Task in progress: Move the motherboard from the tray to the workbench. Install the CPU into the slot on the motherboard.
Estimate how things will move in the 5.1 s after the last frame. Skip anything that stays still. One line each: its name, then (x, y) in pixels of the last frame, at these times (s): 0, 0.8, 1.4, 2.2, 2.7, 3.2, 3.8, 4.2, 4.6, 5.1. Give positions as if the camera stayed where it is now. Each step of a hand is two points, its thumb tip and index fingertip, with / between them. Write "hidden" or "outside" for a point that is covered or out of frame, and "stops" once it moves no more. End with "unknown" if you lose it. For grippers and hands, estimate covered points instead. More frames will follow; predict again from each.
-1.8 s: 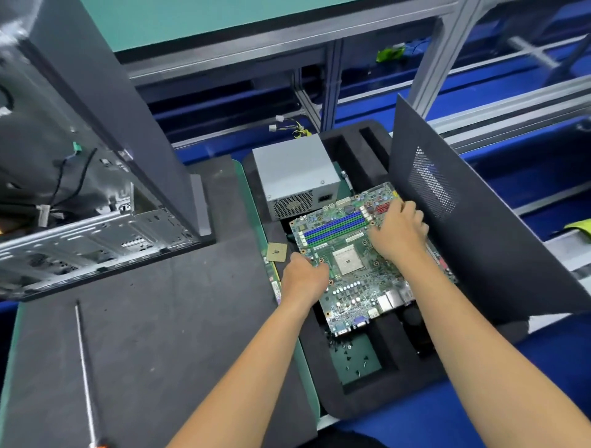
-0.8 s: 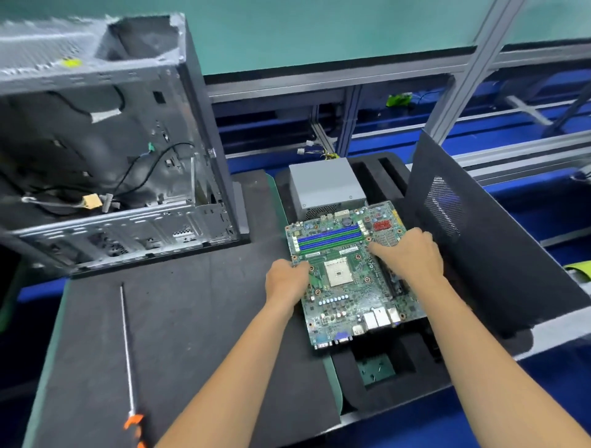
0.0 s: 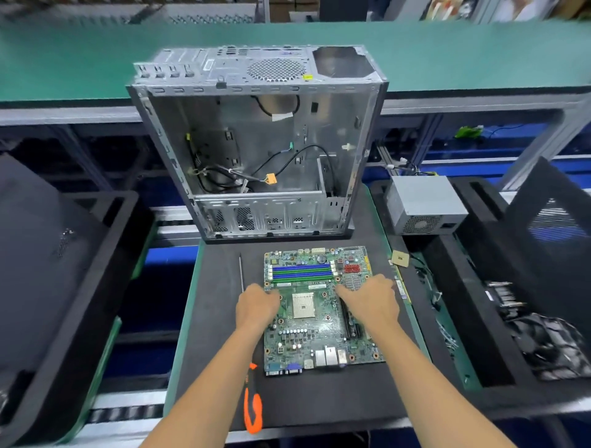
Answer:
square CPU chip: (400, 259) (400, 259) (400, 259) (400, 259) (400, 259) (387, 253) (369, 245) (307, 260) (293, 269) (296, 274)
left hand: (270, 290)/(265, 301) (302, 301)/(301, 283) (300, 309)/(301, 284) (310, 286)/(306, 288) (335, 262)/(339, 267) (388, 255)/(390, 254) (367, 244)/(369, 246) (297, 257)/(302, 256) (278, 262)/(284, 265) (289, 260)/(292, 264)
right hand: (338, 284)/(372, 285) (320, 281)/(332, 272) (306, 314)/(312, 290) (314, 274)/(315, 275) (359, 248)/(356, 249) (401, 255)/(402, 241) (370, 253)/(374, 243) (310, 261)/(314, 255) (296, 267)/(298, 259) (294, 266)/(293, 260)

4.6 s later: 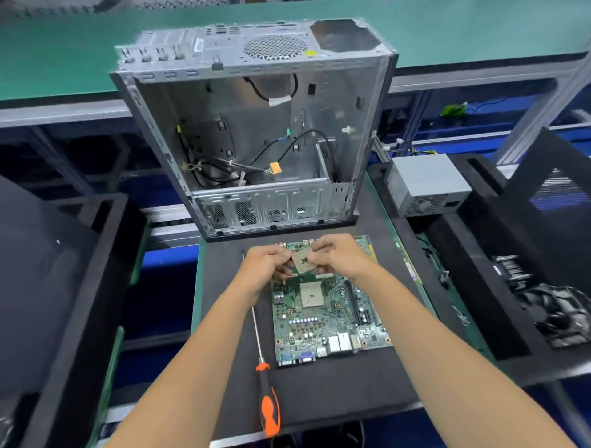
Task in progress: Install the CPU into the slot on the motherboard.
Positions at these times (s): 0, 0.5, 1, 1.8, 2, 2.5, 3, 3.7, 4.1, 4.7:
square CPU chip: (304, 260) (308, 265) (308, 257) (313, 257) (313, 256) (314, 254) (312, 259) (315, 262) (314, 263) (313, 267)
left hand: (288, 254)/(295, 257) (300, 251)/(303, 256) (296, 253)/(305, 250) (295, 257)/(302, 256) (296, 258)/(301, 257) (294, 264)/(302, 259) (299, 263)/(303, 263) (304, 251)/(309, 260) (302, 244)/(313, 261) (312, 268)/(316, 255)
right hand: (307, 258)/(308, 250) (306, 257)/(305, 251) (305, 254)/(309, 248) (312, 260)/(312, 244) (312, 259)/(310, 242) (316, 253)/(309, 246) (317, 249)/(308, 249) (316, 258)/(313, 257) (315, 263)/(315, 251) (314, 264)/(306, 264)

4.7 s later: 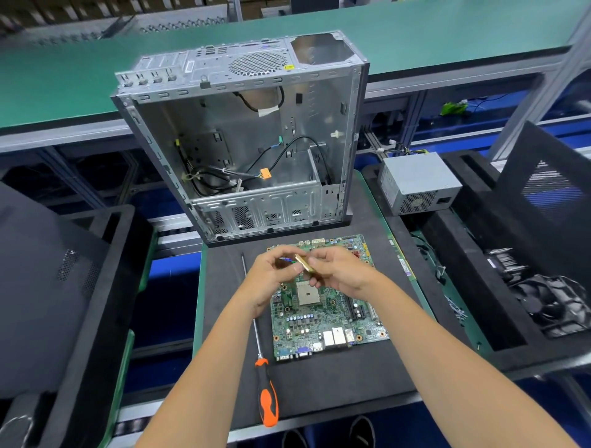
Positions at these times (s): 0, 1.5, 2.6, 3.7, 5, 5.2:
square CPU chip: (304, 264) (307, 289) stops
left hand: (304, 266)/(306, 253) (299, 294)/(298, 290) (314, 300)/(299, 283) (316, 300)/(309, 285) (315, 298)/(307, 281) (315, 300)/(303, 286)
right hand: (305, 261)/(298, 262) (312, 298)/(312, 283) (316, 269)/(317, 278) stops

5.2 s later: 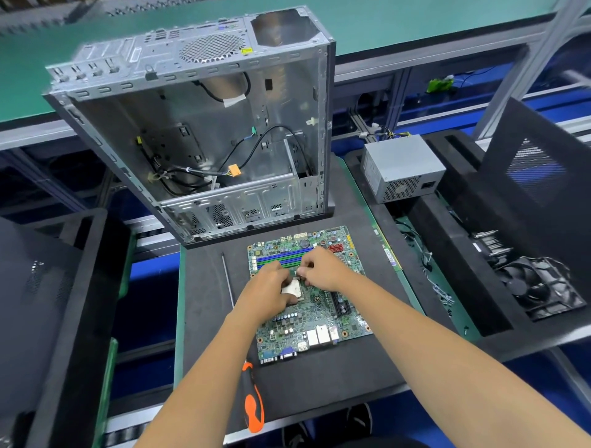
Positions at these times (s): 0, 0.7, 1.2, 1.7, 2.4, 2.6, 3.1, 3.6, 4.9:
right hand: (298, 267)/(303, 276) (298, 268)/(304, 276) (305, 269)/(310, 276) (303, 266)/(304, 275) (300, 263)/(302, 272) (301, 264)/(303, 272) (300, 265)/(304, 273) (300, 270)/(305, 277) (303, 301)/(300, 281)

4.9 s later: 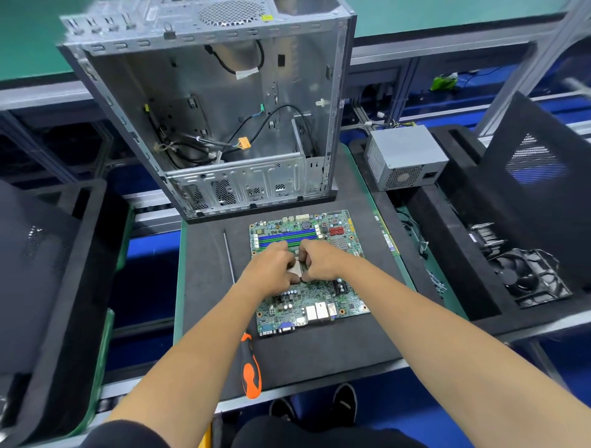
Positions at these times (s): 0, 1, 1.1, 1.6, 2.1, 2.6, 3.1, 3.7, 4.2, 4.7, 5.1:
left hand: (300, 276)/(286, 268) (300, 276)/(289, 269) (301, 275)/(292, 266) (299, 278)/(284, 272) (299, 280)/(293, 258) (298, 283)/(292, 262) (299, 280)/(291, 265) (300, 276)/(290, 268) (303, 273)/(292, 271) (291, 267)/(288, 255) (295, 271)/(286, 259)
right hand: (303, 278)/(301, 259) (306, 243)/(309, 252) (305, 241)/(306, 250) (308, 245)/(310, 248) (305, 243)/(311, 251) (307, 243)/(310, 249) (305, 242)/(311, 243) (304, 242)/(309, 247) (305, 242)/(310, 248) (304, 244)/(311, 248) (304, 257)/(310, 258)

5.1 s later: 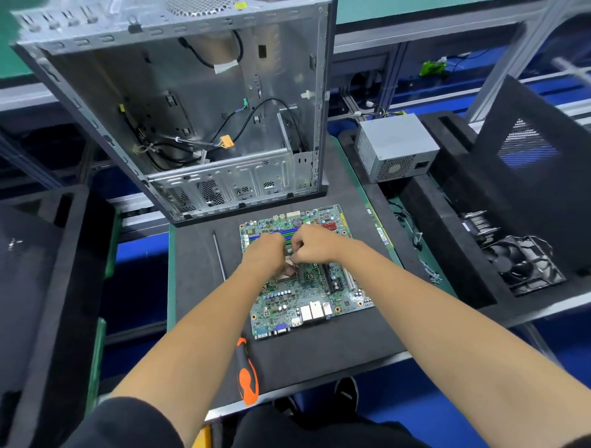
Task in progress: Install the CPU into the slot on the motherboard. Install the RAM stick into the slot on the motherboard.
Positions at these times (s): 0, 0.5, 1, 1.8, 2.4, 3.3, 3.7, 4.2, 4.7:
left hand: (288, 271)/(279, 259) (290, 274)/(280, 259) (289, 270)/(281, 253) (276, 264)/(277, 261) (267, 266)/(276, 262) (300, 233)/(306, 235) (330, 227)/(337, 228) (356, 225)/(361, 225) (345, 222)/(349, 221)
right hand: (297, 256)/(302, 258) (293, 282)/(292, 255) (293, 286)/(287, 253) (290, 265)/(287, 257) (289, 277)/(287, 259) (320, 235)/(319, 236) (346, 227)/(344, 230) (368, 223)/(363, 223) (357, 221)/(352, 220)

